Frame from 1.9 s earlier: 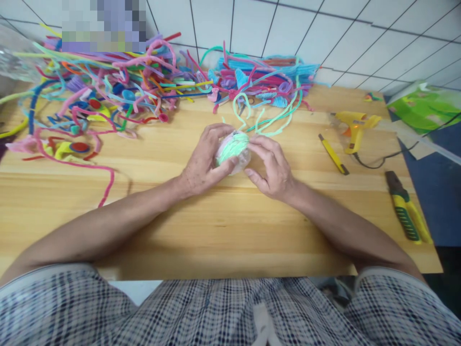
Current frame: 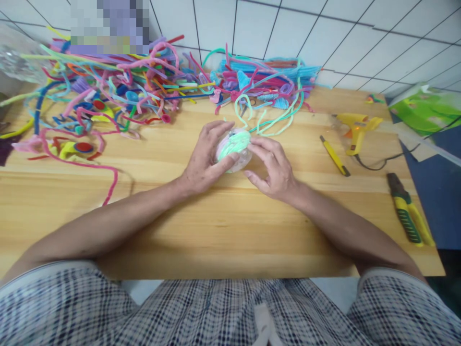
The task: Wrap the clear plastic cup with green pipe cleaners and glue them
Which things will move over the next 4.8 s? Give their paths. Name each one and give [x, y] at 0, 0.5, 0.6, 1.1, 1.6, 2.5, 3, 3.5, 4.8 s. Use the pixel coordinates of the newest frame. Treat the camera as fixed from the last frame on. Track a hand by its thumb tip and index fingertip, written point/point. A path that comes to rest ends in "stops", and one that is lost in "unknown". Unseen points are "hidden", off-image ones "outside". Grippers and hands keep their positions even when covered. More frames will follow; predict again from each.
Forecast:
left hand: [236, 161]/[235, 127] [238, 161]/[234, 131] [238, 161]/[237, 133] [237, 161]/[234, 131] [237, 161]/[233, 131] [235, 152]/[235, 130] [245, 153]/[237, 131] [241, 158]/[237, 130] [241, 161]/[231, 134]

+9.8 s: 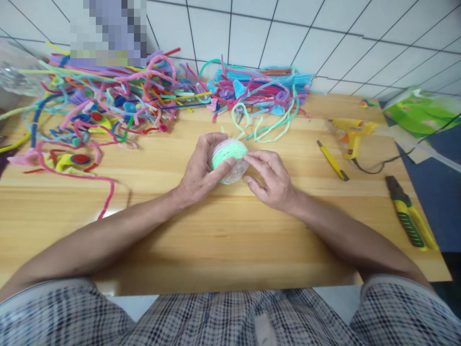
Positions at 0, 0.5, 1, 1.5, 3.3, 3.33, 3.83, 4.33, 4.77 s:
clear plastic cup wrapped with green and pink pipe cleaners: [230, 161] [230, 161] [231, 160] [228, 162] [236, 167] [236, 167] [234, 171] [235, 169] [241, 167]
left hand: [233, 164]/[227, 139] [234, 163]/[231, 141] [235, 162]/[228, 138] [235, 161]/[229, 142] [231, 146]/[234, 151] [232, 148]/[233, 150] [239, 165]/[236, 149] [243, 167]/[241, 144] [248, 191]/[251, 149]
right hand: [246, 179]/[242, 155] [246, 180]/[243, 155] [245, 181]/[249, 153] [245, 184]/[245, 158] [245, 196]/[255, 150] [245, 197]/[254, 152] [240, 192]/[242, 160] [247, 189]/[244, 155] [258, 174]/[248, 149]

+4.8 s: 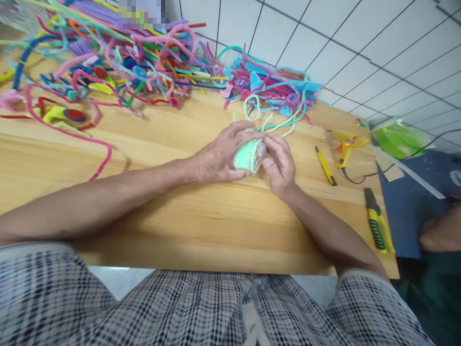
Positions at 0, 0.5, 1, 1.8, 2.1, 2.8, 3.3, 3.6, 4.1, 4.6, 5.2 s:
clear plastic cup wrapped with green and pink pipe cleaners: [249, 155] [247, 148] [249, 141] [245, 152] [246, 152] stops
left hand: [253, 178]/[262, 139] [256, 169]/[250, 127] [252, 157]/[244, 119] [251, 127]/[239, 147] [238, 125]/[245, 140] [249, 167]/[246, 126] [248, 171]/[249, 128] [248, 170]/[248, 128] [251, 168]/[249, 129] [246, 167]/[247, 130] [250, 169]/[254, 131]
right hand: [264, 164]/[258, 138] [265, 157]/[258, 136] [262, 151]/[258, 139] [259, 167]/[269, 131] [252, 170]/[260, 139] [259, 170]/[266, 139] [259, 164]/[257, 143] [265, 157]/[262, 147] [261, 152]/[262, 153] stops

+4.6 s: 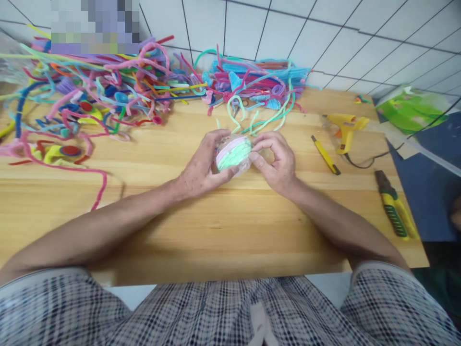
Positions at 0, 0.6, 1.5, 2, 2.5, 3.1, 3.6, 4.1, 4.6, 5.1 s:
left hand: [235, 172]/[230, 135] [238, 175]/[237, 136] stops

